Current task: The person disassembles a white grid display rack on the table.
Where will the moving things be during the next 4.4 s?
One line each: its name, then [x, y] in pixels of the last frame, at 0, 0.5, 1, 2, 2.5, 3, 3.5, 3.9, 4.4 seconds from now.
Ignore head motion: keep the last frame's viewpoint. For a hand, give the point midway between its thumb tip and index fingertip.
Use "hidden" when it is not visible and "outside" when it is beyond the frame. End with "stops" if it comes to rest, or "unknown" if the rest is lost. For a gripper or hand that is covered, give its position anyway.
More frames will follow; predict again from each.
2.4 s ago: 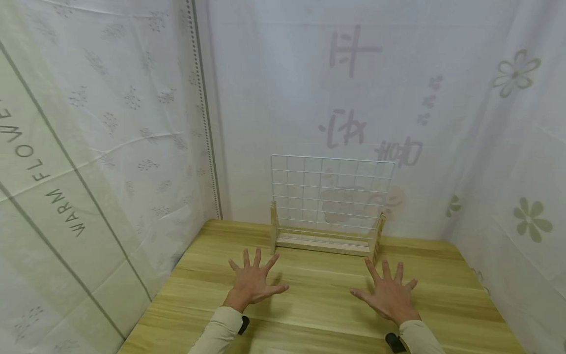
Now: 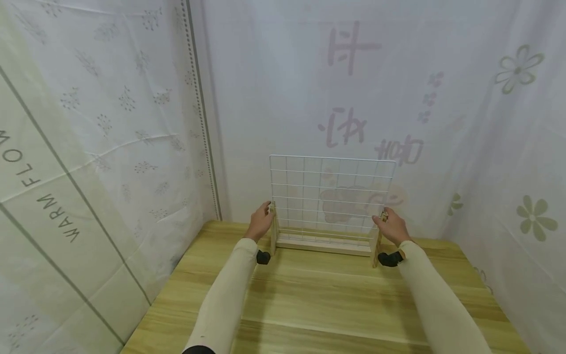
white wire grid panel: [329, 200] [329, 202] [325, 206] [310, 224] [309, 228] [305, 229] stops
wooden rack stand: [324, 244] [324, 247] [321, 250] [311, 266] [309, 273] stops
left hand: [266, 206] [269, 207] [264, 214] [252, 252] [251, 266] stops
right hand: [375, 212] [379, 214] [377, 213] [360, 211] [353, 210] [347, 207] [328, 218] [314, 219] [315, 217]

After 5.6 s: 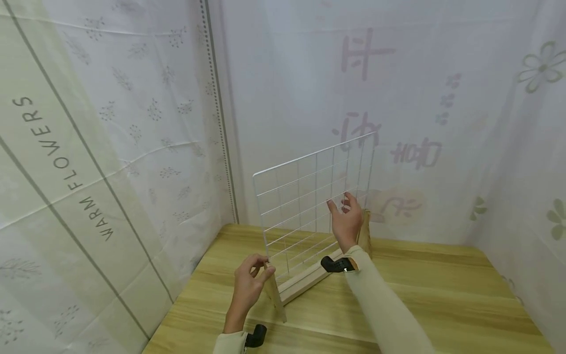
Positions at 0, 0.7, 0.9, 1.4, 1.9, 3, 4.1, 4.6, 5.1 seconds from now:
white wire grid panel: [318, 211] [323, 187] [331, 183] [344, 181] [370, 205] [392, 251] [414, 291] [413, 298] [412, 299]
left hand: [267, 267] [267, 268] [267, 267] [267, 267] [267, 267] [267, 266] [267, 268] [266, 273] [268, 281]
right hand: [332, 197] [338, 179] [344, 175] [363, 173] [388, 197] [410, 234] [414, 266] [406, 275] [399, 281]

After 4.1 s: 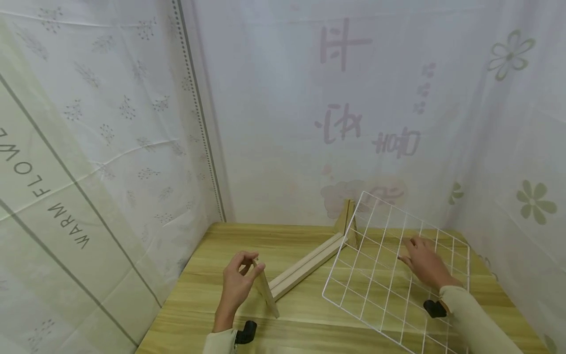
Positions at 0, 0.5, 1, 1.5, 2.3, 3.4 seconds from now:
white wire grid panel: [400, 275] [399, 282] [397, 283] [391, 285] stops
left hand: [256, 264] [255, 269] [257, 276] [263, 285] [285, 298] [296, 300]
right hand: [398, 251] [391, 261] [385, 267] [377, 270] [370, 271] [369, 269]

